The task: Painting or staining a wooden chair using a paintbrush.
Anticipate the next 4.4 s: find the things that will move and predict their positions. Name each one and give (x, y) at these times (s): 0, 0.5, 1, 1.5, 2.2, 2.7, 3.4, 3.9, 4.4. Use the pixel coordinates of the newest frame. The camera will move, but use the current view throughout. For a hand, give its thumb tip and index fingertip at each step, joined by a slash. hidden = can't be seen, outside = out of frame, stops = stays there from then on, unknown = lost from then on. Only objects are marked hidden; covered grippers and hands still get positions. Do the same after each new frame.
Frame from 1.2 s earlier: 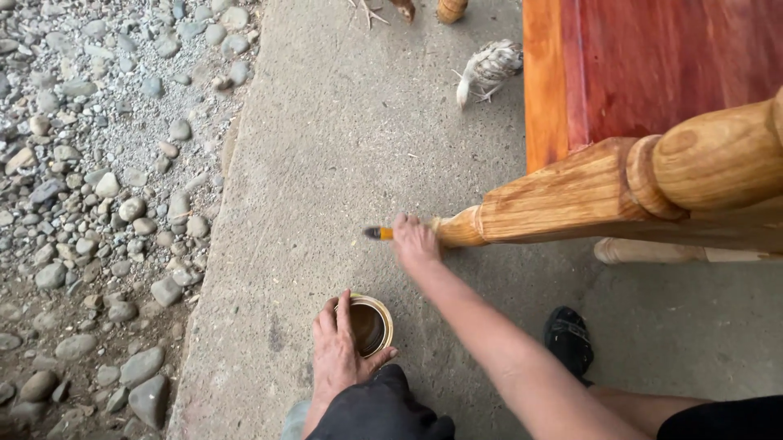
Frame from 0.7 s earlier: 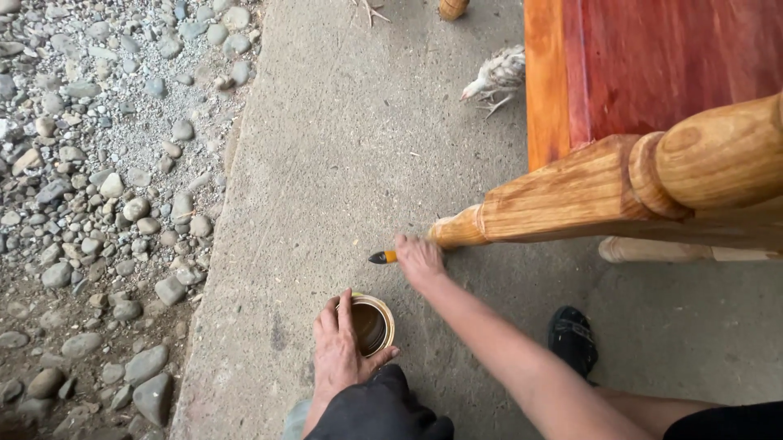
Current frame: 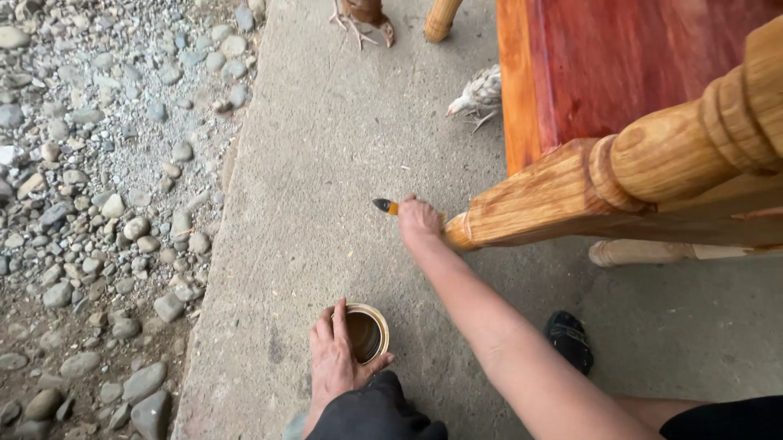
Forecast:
paintbrush with yellow and black handle: (395, 209) (389, 279) (683, 312) (694, 290) outside (770, 293) (695, 317) (582, 314) (597, 333)
small open can of wood stain: (362, 334) (371, 331) (363, 314) (422, 304) (581, 307) (574, 309) (568, 301) (578, 306) (579, 307)
left hand: (391, 359)/(337, 295) (387, 367)/(349, 291) (354, 308)/(346, 277) (410, 298)/(430, 266) (578, 340)/(581, 271) (576, 344)/(572, 267) (570, 330)/(557, 269) (577, 333)/(577, 278) (580, 336)/(572, 277)
right hand: (414, 212)/(416, 200) (413, 267)/(409, 262) (679, 333)/(683, 315) (709, 278)/(713, 277) outside (777, 278)/(773, 283) (691, 311)/(685, 307) (578, 318)/(581, 309) (606, 340)/(593, 326)

